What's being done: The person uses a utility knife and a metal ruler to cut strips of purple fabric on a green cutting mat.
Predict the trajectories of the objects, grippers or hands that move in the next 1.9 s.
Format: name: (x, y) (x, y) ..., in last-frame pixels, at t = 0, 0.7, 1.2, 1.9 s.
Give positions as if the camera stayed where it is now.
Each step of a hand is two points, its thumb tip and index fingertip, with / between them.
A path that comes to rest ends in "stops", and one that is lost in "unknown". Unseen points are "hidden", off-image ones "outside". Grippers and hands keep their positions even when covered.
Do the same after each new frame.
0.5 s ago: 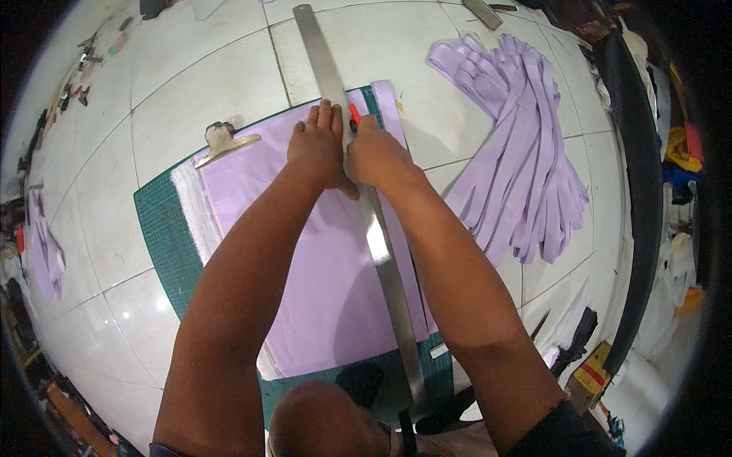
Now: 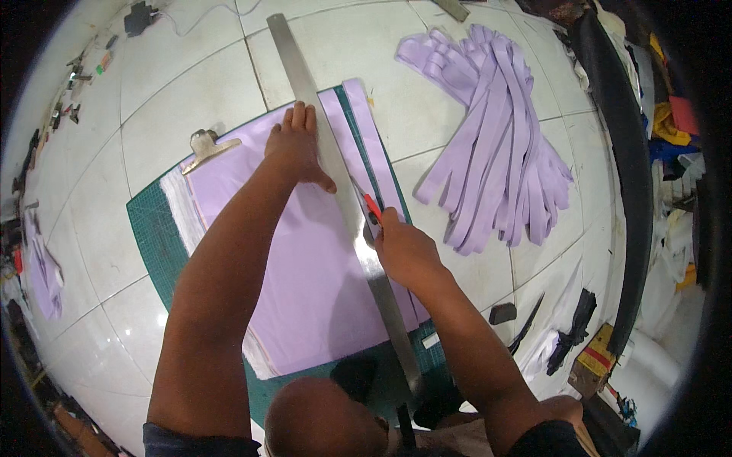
red utility knife: (373, 208) (330, 120) (354, 190) (446, 306)
left hand: (327, 193)/(305, 107) (326, 191)/(307, 108) (324, 192)/(302, 107) (324, 119)/(303, 85)
right hand: (379, 233)/(392, 225) (333, 147)/(342, 136) (361, 219)/(369, 207) (437, 325)/(444, 315)

